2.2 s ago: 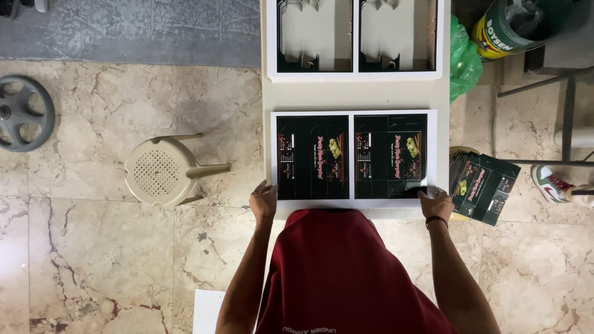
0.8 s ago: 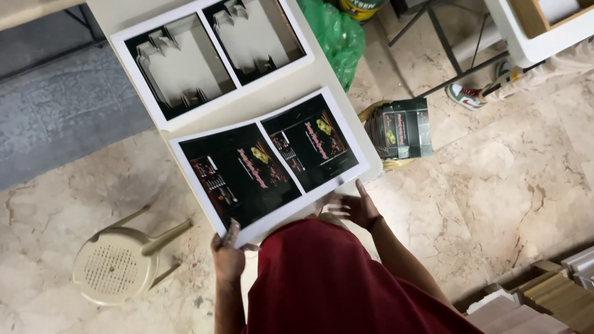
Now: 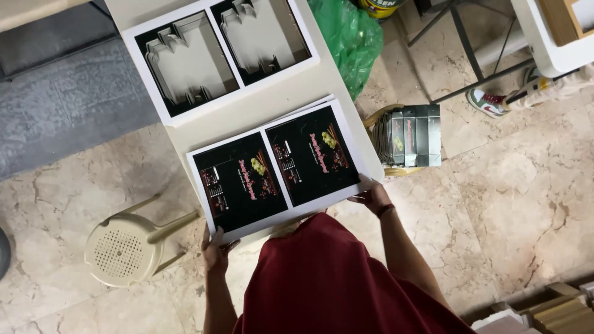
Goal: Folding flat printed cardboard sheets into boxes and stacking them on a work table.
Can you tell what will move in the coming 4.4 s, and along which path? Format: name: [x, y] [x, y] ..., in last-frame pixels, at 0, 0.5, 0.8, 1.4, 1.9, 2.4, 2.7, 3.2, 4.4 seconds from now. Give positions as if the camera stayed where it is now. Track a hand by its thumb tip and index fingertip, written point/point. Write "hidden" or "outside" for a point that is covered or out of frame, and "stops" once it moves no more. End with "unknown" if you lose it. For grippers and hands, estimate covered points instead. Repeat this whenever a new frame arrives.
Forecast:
bunch of white-bordered printed cardboard sheets: [278, 171] [269, 176] [279, 186] [272, 180] [275, 180] [274, 185] [273, 184] [272, 177] [277, 188]
left hand: [221, 230]/[213, 218] [209, 250]/[197, 238] [226, 243]/[213, 240] [339, 166]/[305, 144] [338, 178]/[308, 144] [328, 182]/[319, 147] [328, 175]/[327, 147] [329, 174]/[324, 155] [295, 203]/[323, 180]
right hand: [360, 178]/[356, 172] [362, 176]/[362, 174] [357, 183]/[356, 183] [340, 179]/[356, 186] [333, 179]/[354, 178] [331, 160]/[348, 164] [325, 143]/[338, 147] [308, 149]/[332, 160] [302, 217]/[302, 217]

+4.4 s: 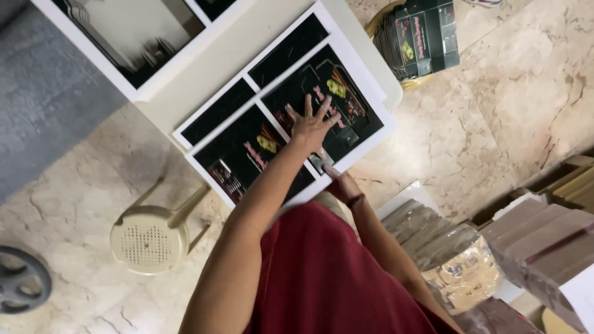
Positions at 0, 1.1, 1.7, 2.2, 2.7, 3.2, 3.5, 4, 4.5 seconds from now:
left hand: [315, 151]/[339, 116] [353, 139]/[349, 102] [351, 133]/[353, 94] [342, 142]/[351, 112] [344, 125]/[355, 99] [340, 121]/[357, 94] [341, 122]/[356, 94] [345, 124]/[357, 97] [352, 113]/[368, 92]
right hand: [325, 163]/[323, 162] [343, 150]/[339, 161] [342, 147]/[339, 152] [346, 136]/[341, 144] [348, 136]/[340, 142] [348, 131]/[342, 137] [345, 134]/[342, 141] [345, 133]/[342, 141] [351, 132]/[348, 140]

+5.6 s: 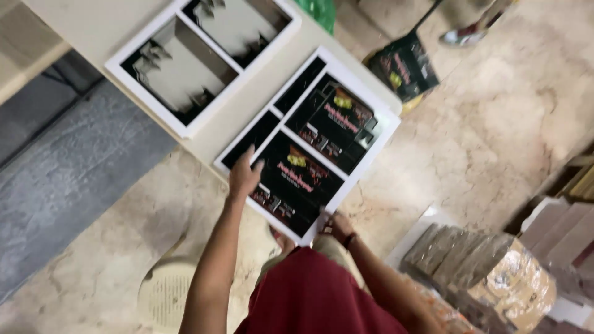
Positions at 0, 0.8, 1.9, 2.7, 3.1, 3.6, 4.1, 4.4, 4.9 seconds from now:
left hand: [265, 163]/[255, 146] [308, 218]/[316, 182] [329, 191]/[317, 161] [335, 191]/[318, 155] [334, 190]/[318, 154] [330, 190]/[320, 154] [319, 201]/[331, 170] [327, 179]/[319, 152] [330, 179]/[316, 146]
right hand: [323, 222]/[326, 219] [313, 227]/[308, 237] [338, 197]/[337, 206] [331, 198]/[334, 206] [331, 193]/[331, 202] [331, 194]/[333, 203] [329, 194]/[330, 206] [332, 188]/[336, 199] [325, 191]/[330, 197]

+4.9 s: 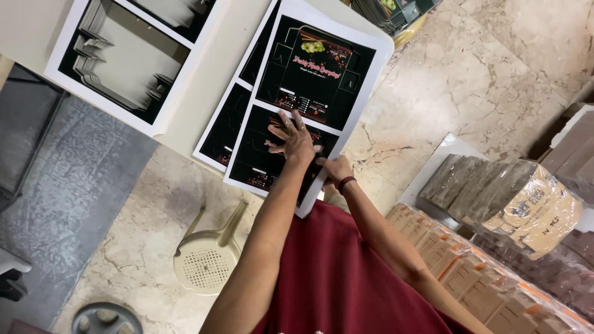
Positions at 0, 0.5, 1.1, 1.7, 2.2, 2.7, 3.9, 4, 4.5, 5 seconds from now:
bunch of white-bordered printed cardboard sheets: [297, 118] [293, 114] [288, 106] [314, 112] [338, 133] [287, 136] [287, 129] [282, 125] [288, 126] [292, 128]
left hand: [317, 147]/[295, 113] [306, 157]/[284, 124] [307, 152]/[286, 122] [285, 81]/[264, 72] [291, 131]/[286, 128] [314, 170]/[326, 166] [342, 85]/[307, 69] [343, 95]/[312, 73] [341, 125]/[331, 81] [332, 117]/[334, 81]
right hand: [313, 160]/[321, 164] [310, 157]/[320, 163] [305, 158]/[309, 153] [349, 119]/[358, 123] [383, 118]/[383, 114] [284, 86]/[278, 54] [358, 87]/[376, 90] [366, 74]/[378, 85] [341, 119]/[347, 139] [341, 114]/[346, 128]

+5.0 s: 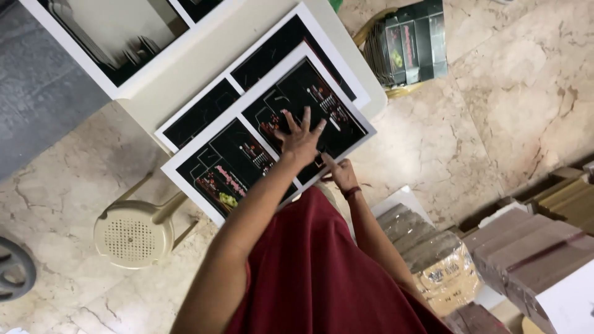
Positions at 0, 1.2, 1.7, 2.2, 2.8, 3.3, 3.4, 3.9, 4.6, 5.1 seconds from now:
bunch of white-bordered printed cardboard sheets: [270, 150] [267, 145] [267, 143] [270, 146] [255, 135] [259, 140] [257, 139] [266, 137] [270, 140] [270, 140]
bunch of black die-cut box blanks: hidden hidden hidden hidden [300, 105] [309, 112] [306, 111] [426, 131] [465, 69] [426, 34]
left hand: [312, 155]/[325, 123] [302, 153]/[322, 128] [298, 150]/[311, 129] [351, 147]/[348, 126] [354, 153]/[341, 144] [343, 161]/[325, 157] [349, 160]/[335, 154] [370, 146]/[338, 110] [421, 76]/[391, 68] [398, 39]/[364, 36]
right hand: [320, 157]/[320, 170] [307, 151]/[311, 143] [353, 122]/[344, 131] [378, 98]/[365, 102] [336, 118]/[336, 121] [349, 114]/[353, 122] [351, 119]/[355, 125] [447, 143]/[445, 155] [504, 98]/[500, 96] [467, 75]/[461, 91]

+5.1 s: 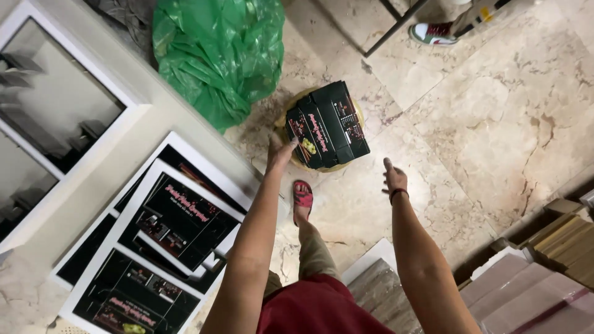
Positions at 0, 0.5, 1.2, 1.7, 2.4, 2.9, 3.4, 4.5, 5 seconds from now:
bunch of white-bordered printed cardboard sheets: [158, 270] [158, 270] [158, 270] [155, 273] [161, 258] [183, 250] [180, 252] [172, 268] [187, 252]
left hand: [300, 133]/[272, 129] [312, 142]/[300, 138] outside outside [170, 295]/[130, 285] [180, 318]/[179, 278] [175, 316]/[176, 285] outside [167, 324]/outside
right hand: [385, 156]/[389, 166] [347, 129]/[356, 129] [234, 270]/[240, 272] [197, 293]/[197, 285] [184, 295]/[201, 282] [191, 302]/[209, 292] [203, 300]/[214, 316] [255, 236]/[271, 236] [255, 194]/[267, 181]

